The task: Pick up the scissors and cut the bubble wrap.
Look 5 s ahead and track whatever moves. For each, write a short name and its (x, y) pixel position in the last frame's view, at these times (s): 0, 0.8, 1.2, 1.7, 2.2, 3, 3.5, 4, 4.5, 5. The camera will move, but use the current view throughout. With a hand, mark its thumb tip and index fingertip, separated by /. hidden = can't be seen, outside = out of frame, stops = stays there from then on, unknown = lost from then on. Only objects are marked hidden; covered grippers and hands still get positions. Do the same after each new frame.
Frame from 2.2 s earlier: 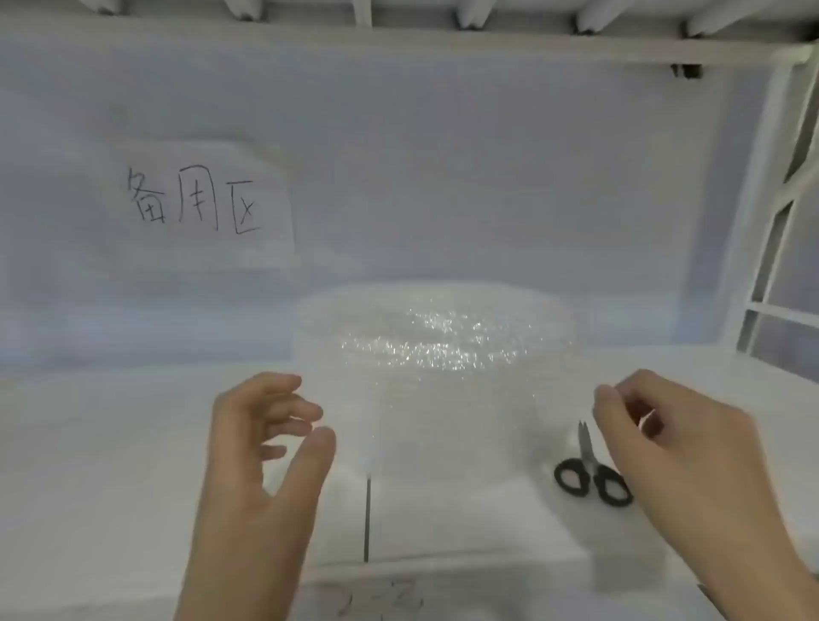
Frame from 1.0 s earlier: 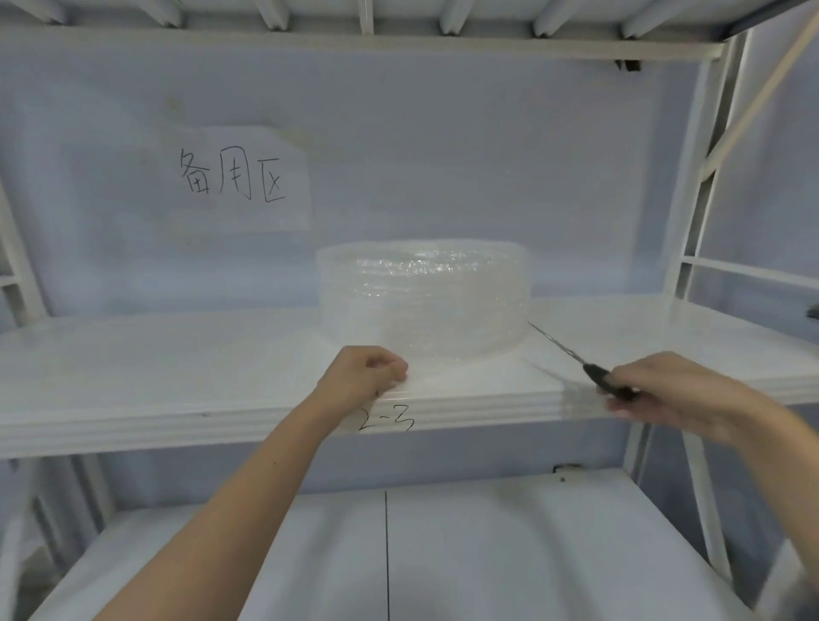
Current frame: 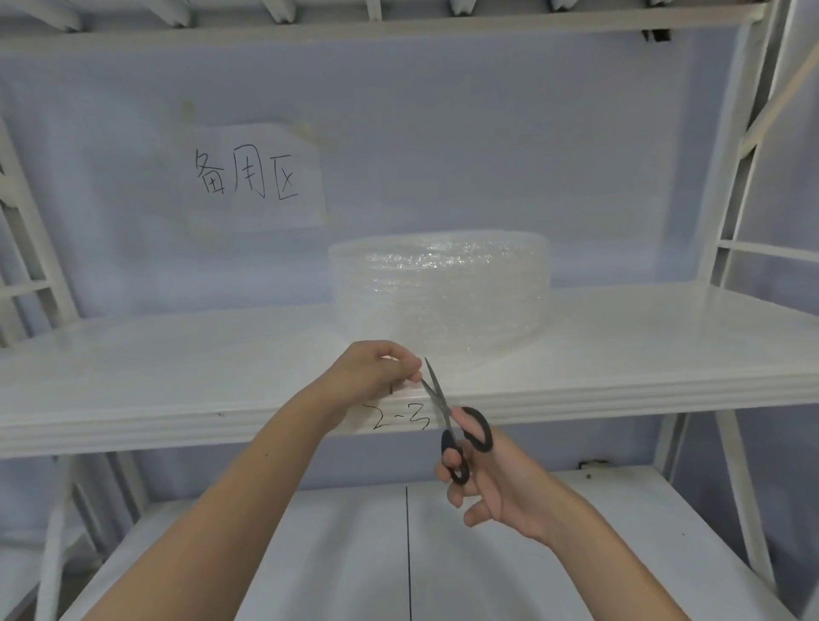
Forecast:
black-handled scissors: (450, 424) (447, 409) (445, 412) (433, 399) (434, 394) (436, 395) (429, 383) (429, 382) (419, 368) (412, 348)
left hand: (419, 360)/(419, 367) (422, 370)/(418, 375) (417, 362)/(414, 367) (418, 365)/(416, 373) (414, 378)/(414, 379) (419, 353)/(415, 373) (417, 339)/(416, 369) (410, 340)/(413, 358) (410, 346)/(407, 367) (412, 360)/(415, 372)
right hand: (446, 408)/(455, 464) (441, 406)/(450, 449) (441, 410)/(450, 454) (430, 396)/(435, 441) (428, 387)/(435, 434) (428, 391)/(438, 436) (419, 388)/(431, 425) (421, 382)/(430, 426) (407, 369)/(423, 420) (398, 346)/(412, 392)

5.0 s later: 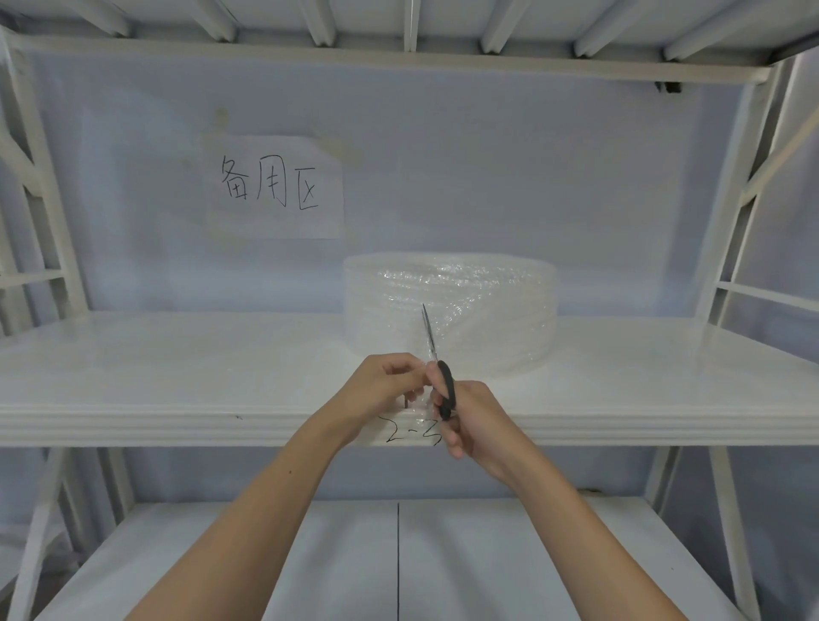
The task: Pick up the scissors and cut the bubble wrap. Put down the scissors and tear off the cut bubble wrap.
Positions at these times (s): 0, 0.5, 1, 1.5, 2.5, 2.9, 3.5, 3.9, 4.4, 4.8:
black-handled scissors: (439, 365) (437, 368) (437, 358) (441, 358) (445, 337) (575, 337) (560, 359) (551, 373) stops
clear bubble wrap piece: hidden hidden hidden (397, 365) (401, 362) (369, 345) (351, 340) (311, 334) (276, 363) (271, 369)
left hand: (432, 377)/(433, 388) (423, 348)/(424, 361) (422, 359)/(421, 367) (422, 326)/(422, 338) (407, 337)/(411, 349) (368, 322)/(373, 332) (350, 312)/(356, 323) (311, 315)/(316, 326) (271, 335)/(273, 329) (270, 353)/(275, 347)
right hand: (422, 363)/(432, 407) (421, 368)/(431, 414) (421, 356)/(431, 402) (427, 358)/(437, 401) (425, 340)/(440, 383) (546, 337)/(548, 371) (529, 347)/(536, 357) (324, 340)/(325, 326) (278, 341)/(279, 345) (278, 346)/(281, 339)

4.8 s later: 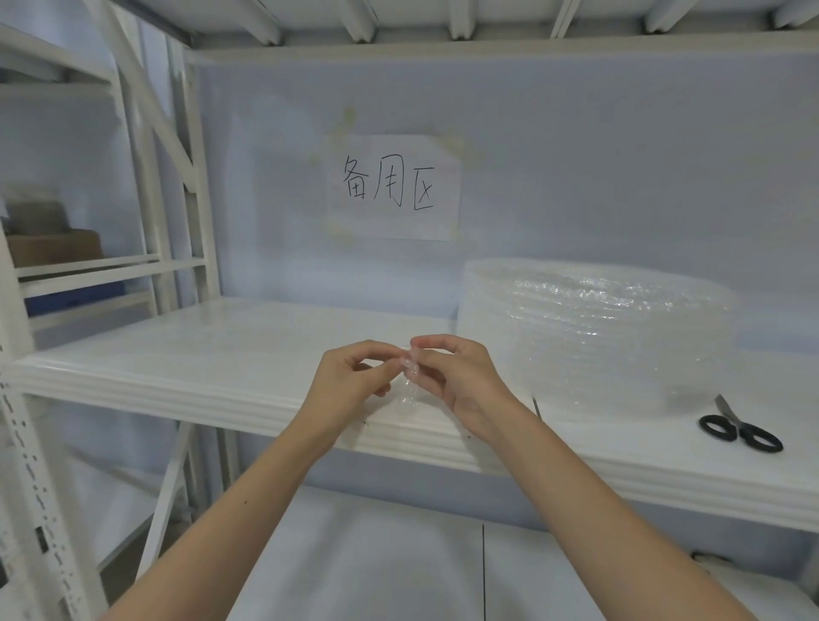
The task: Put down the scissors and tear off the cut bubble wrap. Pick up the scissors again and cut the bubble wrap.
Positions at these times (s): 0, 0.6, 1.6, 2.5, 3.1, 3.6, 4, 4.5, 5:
black-handled scissors: (738, 426) (738, 426) hidden hidden (744, 426) (811, 414) (770, 438) (703, 507) (650, 471)
clear bubble wrap piece: (407, 380) (400, 385) (321, 367) (324, 375) stops
left hand: (402, 361)/(410, 356) (396, 357)/(407, 363) (304, 368)/(310, 359) (510, 362)/(516, 375) (581, 405)/(588, 414) (580, 413)/(591, 418) (596, 429)/(600, 426) (591, 399)/(581, 403) (595, 394)/(588, 405)
right hand: (410, 355)/(411, 347) (405, 356)/(406, 351) (344, 361)/(339, 368) (711, 371)/(724, 412) (740, 412)/(787, 434) (782, 403)/outside (756, 449)/(743, 455) (691, 496)/(690, 558) (646, 456)/(637, 509)

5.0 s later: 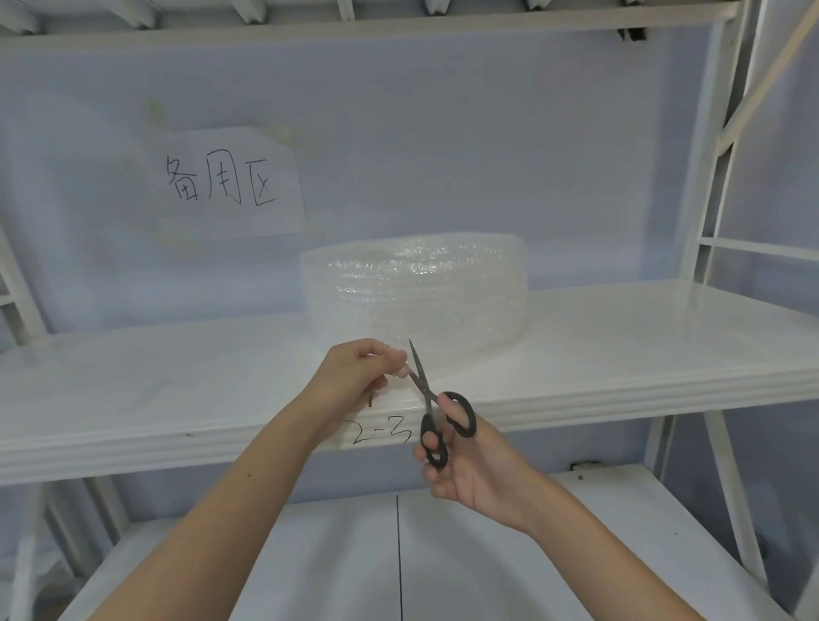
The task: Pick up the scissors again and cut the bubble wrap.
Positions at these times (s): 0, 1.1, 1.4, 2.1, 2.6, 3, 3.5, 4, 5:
black-handled scissors: (434, 408) (429, 402) (433, 399) (435, 398) (427, 393) stops
left hand: (404, 352)/(401, 363) (407, 353)/(396, 359) (408, 357)/(396, 362) (408, 358)/(397, 364) (409, 360)/(396, 365) (406, 361)/(399, 367) (412, 369)/(404, 374) (403, 352)/(401, 369) (403, 354)/(398, 373)
right hand: (427, 397)/(430, 443) (422, 407)/(433, 442) (426, 394)/(434, 440) (435, 387)/(439, 441) (425, 383)/(424, 435) (416, 391)/(426, 428) (418, 387)/(431, 426) (413, 389)/(433, 431) (415, 386)/(426, 436)

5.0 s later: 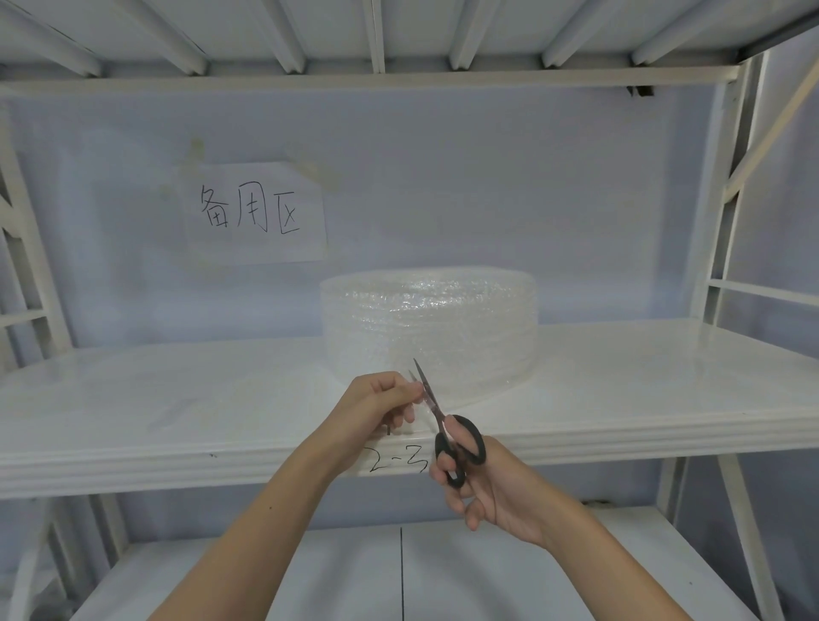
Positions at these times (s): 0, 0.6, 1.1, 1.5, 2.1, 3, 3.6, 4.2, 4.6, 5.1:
black-handled scissors: (445, 426) (438, 415) (437, 419) (437, 429) (434, 418) (432, 407) (432, 404) (429, 395) stops
left hand: (424, 386)/(419, 404) (419, 385)/(421, 406) (414, 374)/(413, 397) (409, 383)/(410, 397) (417, 380)/(412, 398) (416, 383)/(412, 396) (413, 365)/(411, 387) (414, 375)/(411, 393) (412, 371)/(410, 391) (404, 364)/(410, 377)
right hand: (438, 418)/(446, 468) (433, 405)/(439, 454) (428, 420)/(440, 459) (427, 425)/(440, 472) (417, 421)/(436, 466) (424, 402)/(433, 454) (416, 404)/(434, 453) (415, 394)/(429, 443) (415, 392)/(428, 443) (413, 400)/(429, 447)

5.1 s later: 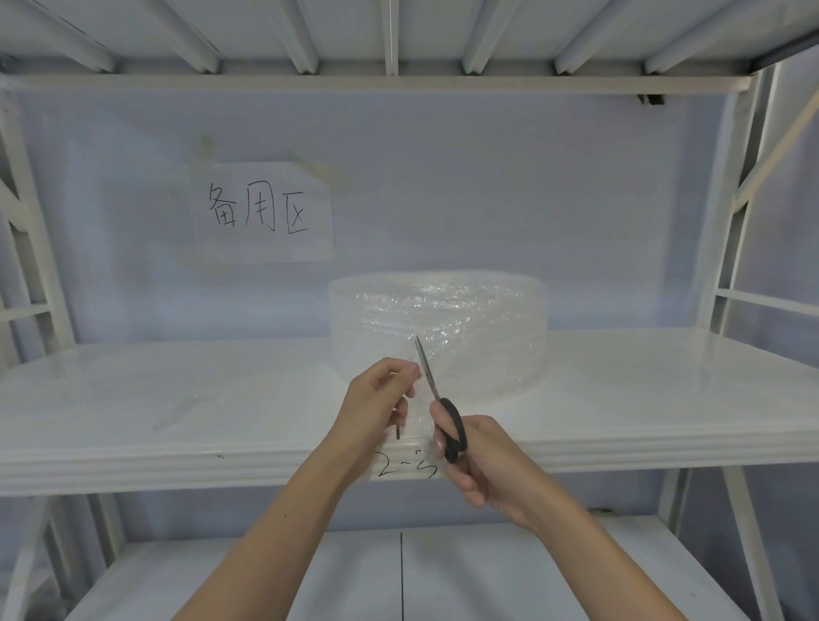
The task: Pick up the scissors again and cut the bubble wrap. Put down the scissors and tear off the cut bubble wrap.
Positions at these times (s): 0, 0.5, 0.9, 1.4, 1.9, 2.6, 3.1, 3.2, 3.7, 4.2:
black-handled scissors: (440, 402) (437, 388) (440, 386) (436, 374) (436, 356) (559, 382) (546, 395) (545, 395) (551, 395) (551, 395)
clear bubble wrap piece: hidden hidden hidden (403, 404) (405, 408) (409, 396) (410, 395) (411, 396) (379, 396) (336, 403)
left hand: (415, 367)/(421, 381) (416, 368)/(420, 381) (420, 372)/(423, 385) (420, 373)/(423, 387) (423, 374)/(425, 394) (419, 374)/(421, 387) (419, 373)/(423, 387) (419, 373)/(423, 387) (383, 367)/(387, 378) (332, 368)/(335, 367)
right hand: (426, 405)/(442, 452) (423, 386)/(435, 436) (430, 384)/(440, 430) (422, 369)/(433, 420) (421, 351)/(434, 397) (551, 389)/(579, 408) (559, 387)/(566, 398) (559, 388)/(566, 396) (396, 371)/(400, 383) (344, 386)/(340, 391)

